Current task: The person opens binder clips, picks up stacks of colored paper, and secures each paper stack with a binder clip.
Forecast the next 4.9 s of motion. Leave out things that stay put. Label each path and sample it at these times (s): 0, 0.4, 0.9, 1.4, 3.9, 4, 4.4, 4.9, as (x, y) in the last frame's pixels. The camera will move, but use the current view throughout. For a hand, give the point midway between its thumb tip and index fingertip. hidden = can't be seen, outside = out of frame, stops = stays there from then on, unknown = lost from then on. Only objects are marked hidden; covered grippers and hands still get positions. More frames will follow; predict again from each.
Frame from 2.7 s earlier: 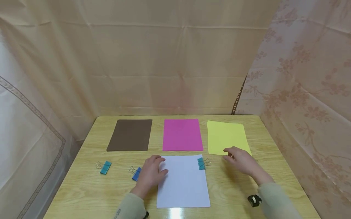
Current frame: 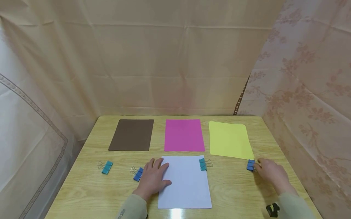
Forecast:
blue binder clip: (251, 165) (251, 166) (250, 167) (248, 167) (240, 166) stops
right hand: (257, 162) (255, 166) (254, 170) (252, 170) (244, 169) stops

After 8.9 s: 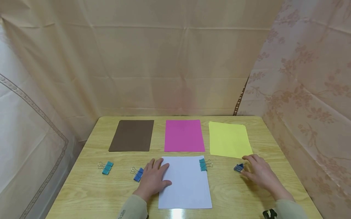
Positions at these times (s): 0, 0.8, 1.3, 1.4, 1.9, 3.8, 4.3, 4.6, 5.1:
right hand: (242, 165) (242, 167) (241, 168) (241, 168) (241, 169) (240, 173) (240, 178) stops

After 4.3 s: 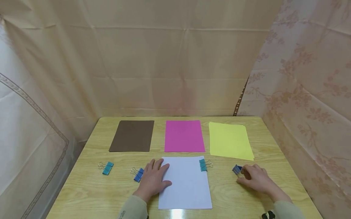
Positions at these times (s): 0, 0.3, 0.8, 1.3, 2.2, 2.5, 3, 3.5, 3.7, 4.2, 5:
blue binder clip: (237, 170) (237, 170) (236, 169) (236, 168) (233, 165) (232, 164) (230, 164) (227, 163) (226, 162) stops
right hand: (240, 178) (239, 177) (239, 176) (239, 174) (237, 170) (235, 170) (233, 168) (230, 167) (229, 166) stops

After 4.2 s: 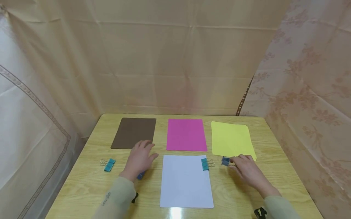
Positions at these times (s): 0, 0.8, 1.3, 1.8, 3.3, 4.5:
brown paper stack: (134, 133) (134, 133) (134, 133) (135, 133) (138, 140) (140, 141)
left hand: (156, 150) (137, 137) (129, 137) (126, 141) (125, 150) (125, 147)

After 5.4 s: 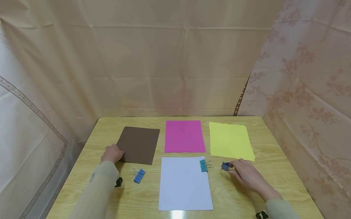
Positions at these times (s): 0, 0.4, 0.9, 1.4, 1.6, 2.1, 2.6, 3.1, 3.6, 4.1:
blue binder clip: (225, 166) (226, 166) (226, 166) (226, 166) (226, 165) (226, 165) (225, 163) (224, 160) (221, 156) (216, 150)
brown paper stack: (138, 145) (139, 145) (140, 145) (139, 139) (138, 135) (133, 127) (136, 122) (148, 123) (160, 129) (170, 136)
left hand: (120, 151) (117, 151) (119, 149) (119, 143) (119, 141) (113, 135) (116, 132) (128, 134) (139, 138) (148, 144)
right hand: (229, 170) (230, 170) (230, 170) (230, 169) (230, 169) (230, 168) (230, 167) (228, 163) (225, 160) (221, 155)

